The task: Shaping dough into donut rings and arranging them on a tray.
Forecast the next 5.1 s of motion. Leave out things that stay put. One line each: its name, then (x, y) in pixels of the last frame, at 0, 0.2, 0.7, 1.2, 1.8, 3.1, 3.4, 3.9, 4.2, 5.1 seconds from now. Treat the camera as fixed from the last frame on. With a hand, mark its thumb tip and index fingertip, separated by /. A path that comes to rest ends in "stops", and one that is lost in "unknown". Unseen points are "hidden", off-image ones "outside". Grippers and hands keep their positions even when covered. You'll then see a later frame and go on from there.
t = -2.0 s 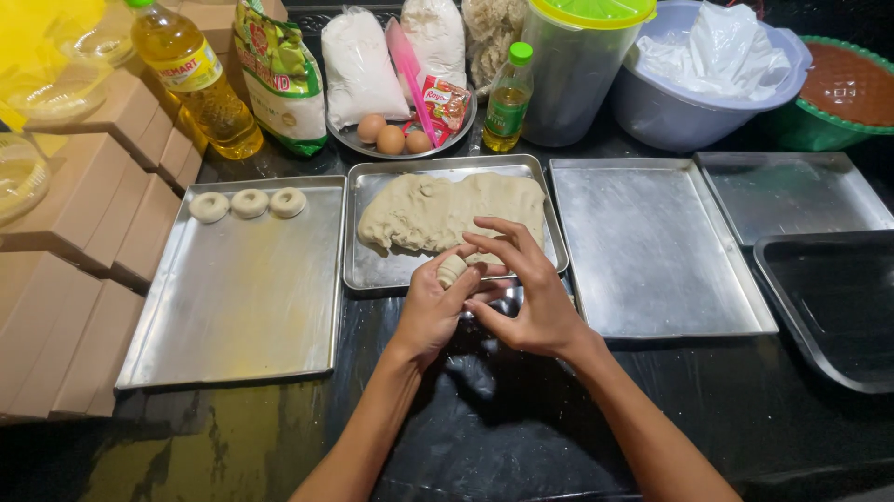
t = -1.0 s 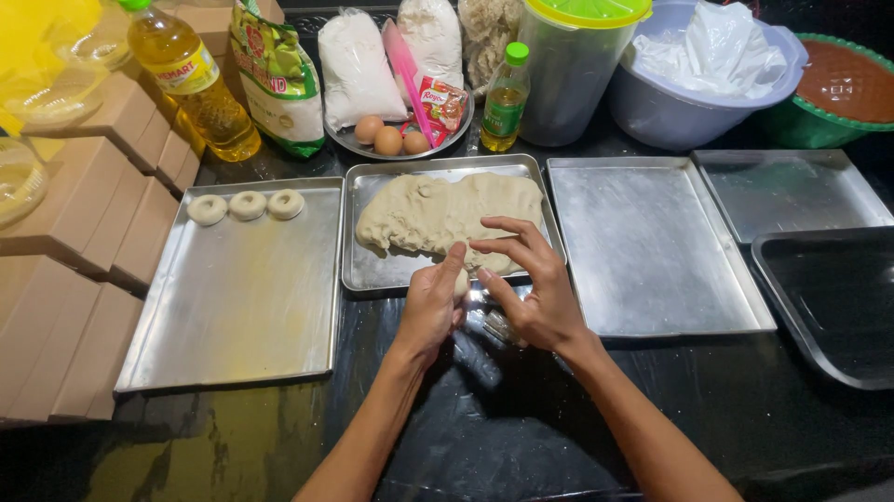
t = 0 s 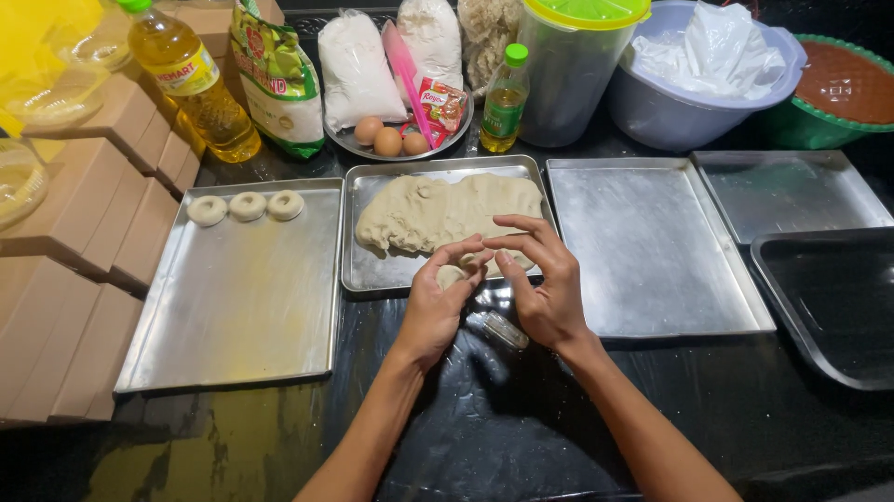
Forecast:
small dough ball: (451, 276) (452, 280) (456, 286) (460, 293) hidden hidden hidden hidden hidden (500, 322)
left hand: (478, 276)/(484, 249) (473, 285)/(488, 252) (461, 259)/(485, 265) (465, 252)/(482, 259) (415, 268)/(489, 290) (381, 242)/(442, 211) (432, 252)/(506, 253) (393, 251)/(464, 227) (448, 255)/(523, 260) (458, 264)/(532, 272)
right hand: (502, 255)/(490, 242) (505, 254)/(492, 245) (498, 260)/(485, 251) (489, 265)/(477, 252) (473, 267)/(473, 259) (420, 334)/(415, 255) (418, 340)/(425, 254) (438, 320)/(429, 245) (426, 339)/(421, 255) (498, 273)/(502, 201)

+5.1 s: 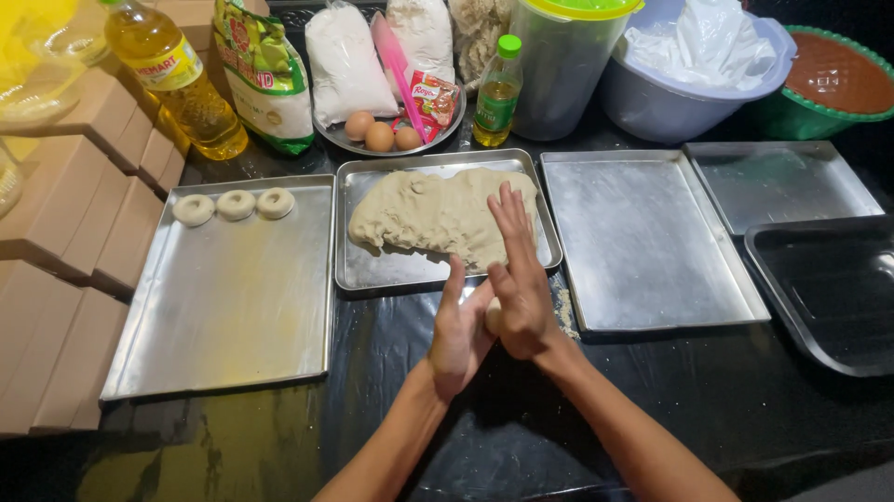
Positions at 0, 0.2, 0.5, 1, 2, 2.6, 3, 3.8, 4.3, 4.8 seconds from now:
small dough ball: (493, 318) hidden hidden hidden (495, 315) (484, 316) (497, 282) (470, 271) (475, 285) (479, 281)
left hand: (450, 260)/(524, 266) (407, 248)/(460, 227) (408, 258)/(484, 236) (380, 240)/(449, 218) (449, 260)/(530, 269) (464, 260)/(523, 270) (502, 282)/(502, 251) (482, 279)/(460, 228) (476, 268)/(460, 231) (493, 289)/(470, 238)
right hand: (490, 268)/(493, 195) (452, 288)/(456, 221) (421, 358)/(420, 252) (420, 337)/(425, 247) (502, 273)/(492, 201) (476, 286)/(471, 212) (558, 224)/(517, 207) (474, 304)/(462, 246) (463, 308)/(455, 259) (475, 301)/(464, 266)

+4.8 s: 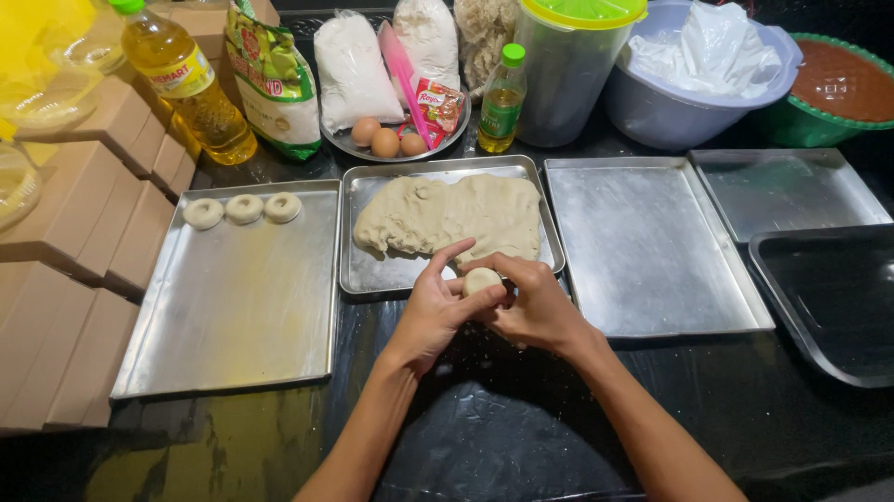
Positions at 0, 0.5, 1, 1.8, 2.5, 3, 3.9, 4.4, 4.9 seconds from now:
left hand: (496, 292)/(474, 241) (479, 271)/(475, 241) (498, 298)/(479, 244) (489, 283)/(478, 246) (505, 298)/(482, 246) (496, 289)/(478, 246) (492, 295)/(473, 242) (476, 273)/(467, 244) (497, 299)/(476, 243)
right hand: (479, 304)/(467, 269) (465, 313)/(458, 266) (470, 306)/(468, 274) (466, 319)/(458, 277) (473, 309)/(478, 280) (467, 314)/(461, 279) (473, 314)/(457, 269) (466, 305)/(461, 269) (471, 307)/(466, 279)

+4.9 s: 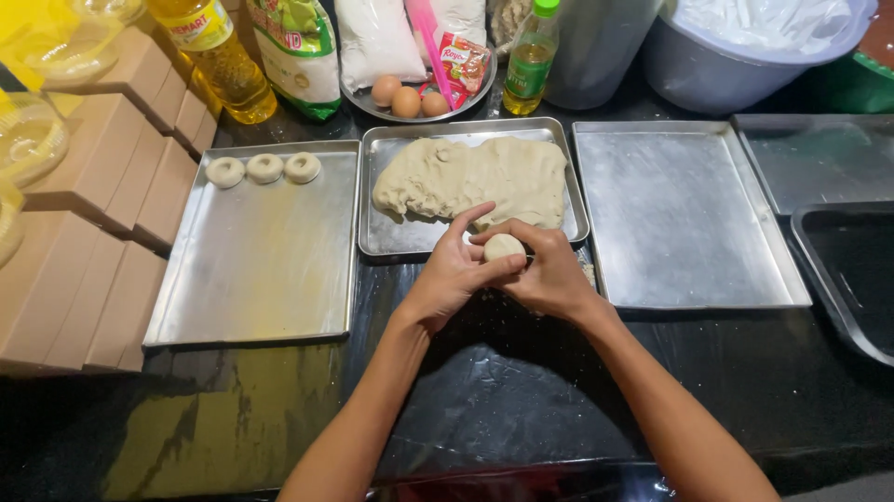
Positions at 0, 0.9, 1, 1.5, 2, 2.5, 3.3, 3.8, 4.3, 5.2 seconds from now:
small dough ball: (504, 251) (508, 257) (508, 259) (503, 263) (506, 263) (500, 261) (493, 251) (487, 258) (487, 266) (492, 260)
left hand: (516, 263)/(496, 205) (510, 256)/(497, 211) (512, 260)/(497, 209) (488, 241)/(491, 211) (494, 244)/(488, 208) (510, 271)/(487, 205) (482, 229)/(484, 202) (482, 230)/(482, 205) (487, 234)/(486, 210) (469, 222)/(483, 212)
right hand: (488, 270)/(485, 242) (492, 275)/(482, 234) (493, 279)/(480, 228) (484, 293)/(482, 240) (483, 297)/(486, 243) (492, 291)/(478, 243) (510, 247)/(488, 231) (504, 249)/(491, 241) (500, 253)/(488, 245) (482, 295)/(476, 236)

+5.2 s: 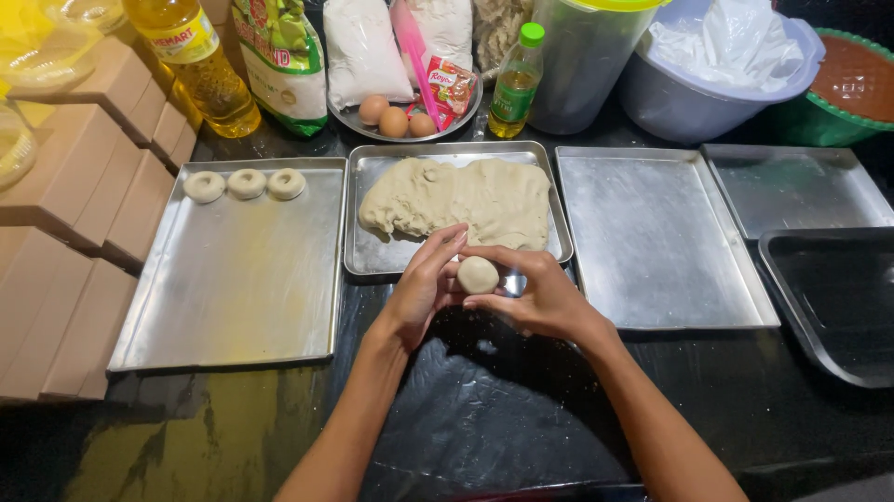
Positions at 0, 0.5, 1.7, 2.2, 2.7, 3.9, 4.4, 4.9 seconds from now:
left hand: (456, 237)/(468, 227) (441, 227)/(473, 227) (433, 222)/(477, 227) (427, 217)/(469, 229) (466, 245)/(464, 221) (468, 245)/(471, 226) (451, 234)/(467, 228) (464, 241)/(468, 228)
right hand: (468, 309)/(462, 250) (471, 301)/(460, 249) (469, 290)/(464, 250) (467, 309)/(461, 259) (487, 261)/(468, 237) stops

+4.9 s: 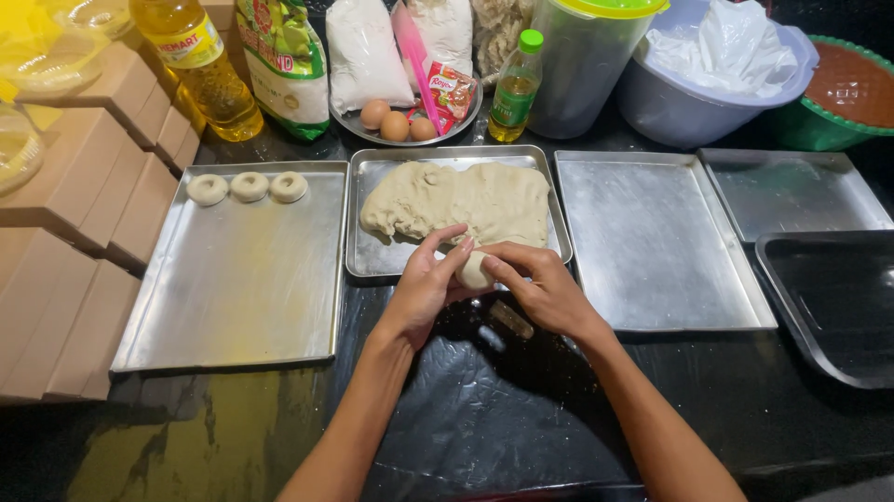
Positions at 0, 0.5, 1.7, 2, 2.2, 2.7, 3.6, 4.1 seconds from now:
small dough ball: (475, 271) (475, 270) (481, 270) (477, 272) (475, 273) (476, 272) (478, 294) (476, 297)
left hand: (466, 243)/(470, 230) (471, 245)/(471, 227) (442, 228)/(472, 228) (437, 227)/(468, 229) (440, 227)/(470, 227) (429, 222)/(441, 220) (466, 290)/(466, 274) (472, 307)/(470, 282)
right hand: (487, 263)/(476, 259) (486, 292)/(477, 256) (472, 297)/(468, 250) (474, 296)/(468, 251) (485, 269)/(472, 248) (478, 283)/(476, 256) (488, 286)/(487, 278) (493, 295)/(481, 283)

